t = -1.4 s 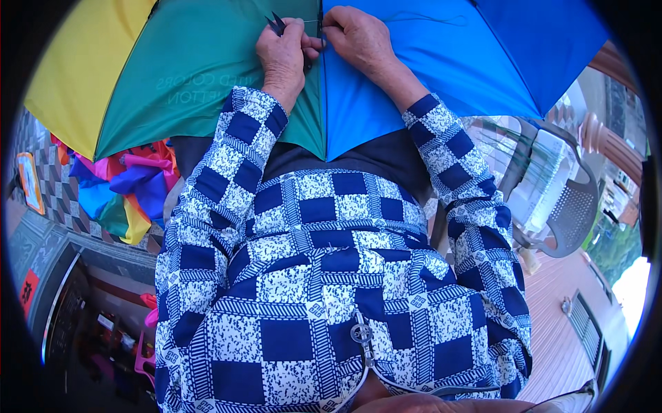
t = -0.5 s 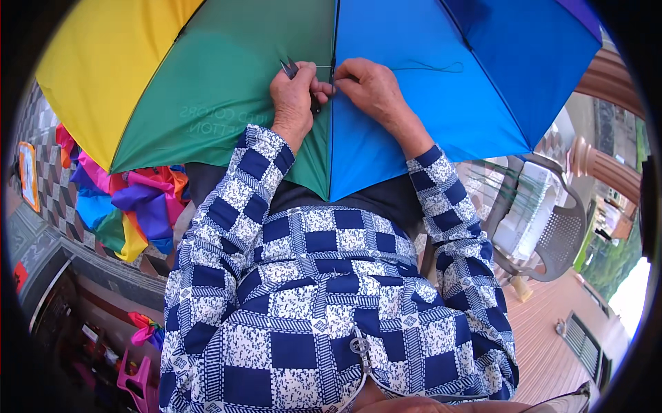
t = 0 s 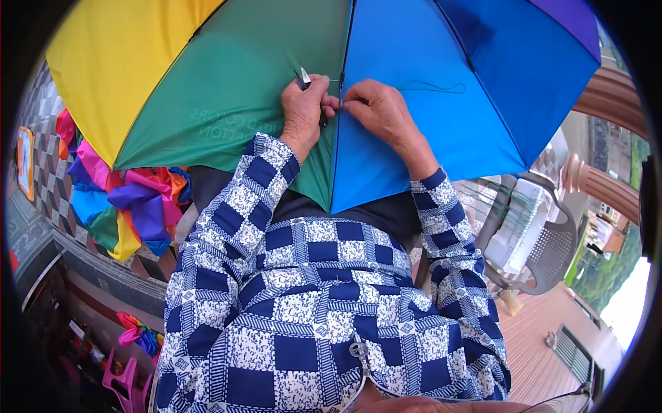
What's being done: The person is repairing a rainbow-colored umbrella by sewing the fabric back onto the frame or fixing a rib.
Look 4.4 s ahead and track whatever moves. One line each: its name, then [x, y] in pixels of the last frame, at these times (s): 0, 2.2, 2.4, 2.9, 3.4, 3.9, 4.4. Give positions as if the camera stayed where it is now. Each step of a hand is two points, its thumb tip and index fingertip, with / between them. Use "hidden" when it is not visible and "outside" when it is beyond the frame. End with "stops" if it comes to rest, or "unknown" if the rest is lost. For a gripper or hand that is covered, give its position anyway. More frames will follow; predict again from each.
black thread snips: [306, 83] [315, 91] [316, 89] [319, 85] [323, 82] [313, 84] [303, 87]
sewing needle with green thread: [334, 80] [336, 84] [340, 84] [348, 85] [357, 81] [412, 76] [461, 77]
left hand: [327, 77]/[324, 82] [329, 83]/[329, 89] [334, 84]/[334, 90] [338, 81]/[339, 87] [345, 81]/[345, 87] [340, 83]/[340, 90] [322, 78]/[325, 89]
right hand: [353, 101]/[351, 99] [345, 98]/[346, 102] [346, 99]/[347, 102] [348, 100]/[350, 100] [367, 87]/[365, 84] [357, 85]/[356, 81] [472, 82]/[467, 81]

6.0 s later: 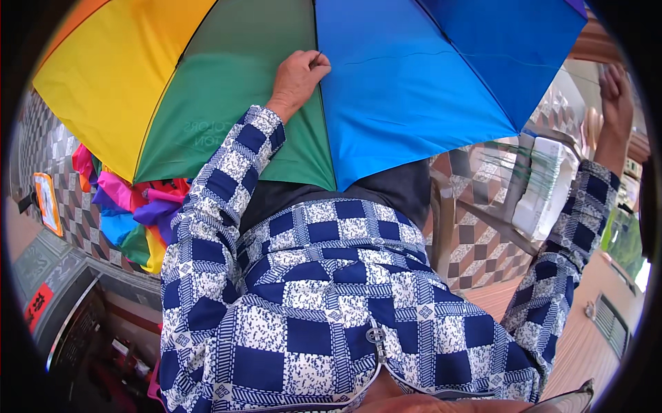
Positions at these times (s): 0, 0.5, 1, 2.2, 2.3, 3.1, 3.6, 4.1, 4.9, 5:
rainbow umbrella: [317, 43] [330, 28] [328, 34] [304, 47] [304, 46] [320, 44] [315, 47] stops
black thread snips: hidden [310, 46] [295, 50] [315, 73] [312, 72] [289, 53] [324, 76] [316, 78] [306, 82] [309, 78]
sewing needle with green thread: [604, 68] [330, 65] [445, 36] hidden hidden [324, 72] [568, 112] hidden hidden hidden
left hand: [329, 69]/[325, 62] [335, 50]/[329, 53] [314, 47]/[313, 52] [316, 75]/[312, 67] [319, 74]/[313, 68] [312, 55]/[310, 61] [322, 79]/[321, 70] [317, 84]/[312, 74] [294, 86]/[285, 80] [295, 82]/[285, 77]
right hand: [605, 62]/[599, 49] [329, 73]/[323, 69] [459, 35]/[456, 30] [620, 119]/[620, 118] unknown

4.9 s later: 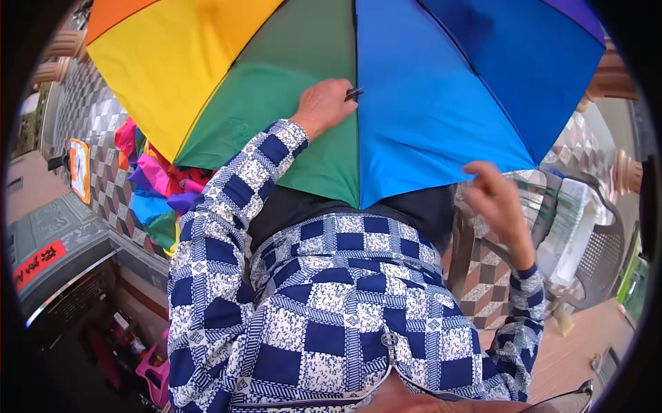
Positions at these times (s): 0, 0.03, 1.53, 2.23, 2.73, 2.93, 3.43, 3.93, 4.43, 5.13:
rainbow umbrella: [357, 62] [357, 62] [357, 62] [357, 62] [387, 94] stops
black thread snips: [353, 95] [355, 92] [351, 42] [341, 56] [347, 53] [351, 49] [339, 53] [341, 56] [354, 51] [339, 57]
sewing needle with green thread: hidden hidden hidden [384, 59] [375, 54] [374, 51] [366, 51] [366, 48] [377, 47] [519, 57]
left hand: [342, 97]/[333, 91] [342, 94]/[334, 88] [369, 44]/[367, 50] [361, 54]/[362, 58] [364, 52]/[364, 58] [369, 48]/[369, 55] [360, 48]/[358, 54] [359, 46]/[359, 53] [370, 44]/[370, 51] [354, 53]/[356, 58]
right hand: [471, 194]/[468, 172] [451, 197]/[449, 178] [464, 103]/[459, 101] [394, 60]/[392, 59] [381, 51]/[378, 50] [381, 51]/[378, 48] [388, 50]/[387, 43] [399, 53]/[399, 46] [389, 47]/[388, 43] [539, 50]/[535, 45]

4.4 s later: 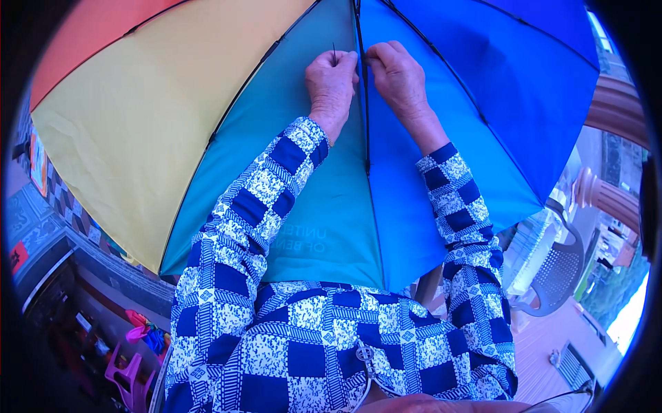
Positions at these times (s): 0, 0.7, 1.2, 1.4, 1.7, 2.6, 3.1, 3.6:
black thread snips: [334, 59] [316, 62] [320, 63] [320, 64] [322, 63] [310, 63] [320, 63] [332, 58]
sewing needle with green thread: [361, 57] [508, 90] [361, 63] [360, 64] [356, 65] [340, 58] [348, 58] [361, 57]
left hand: [354, 53]/[352, 61] [334, 60]/[335, 65] [339, 62]/[340, 65] [339, 63]/[341, 66] [342, 61]/[343, 64] [330, 56]/[331, 64] [339, 56]/[340, 64] [351, 56]/[350, 65]
right hand: [373, 58]/[373, 53] [531, 89]/[528, 82] [375, 64]/[371, 61] [375, 67]/[369, 64] [371, 63]/[363, 60] [371, 74]/[367, 68] [373, 78]/[369, 72] [377, 61]/[379, 58]

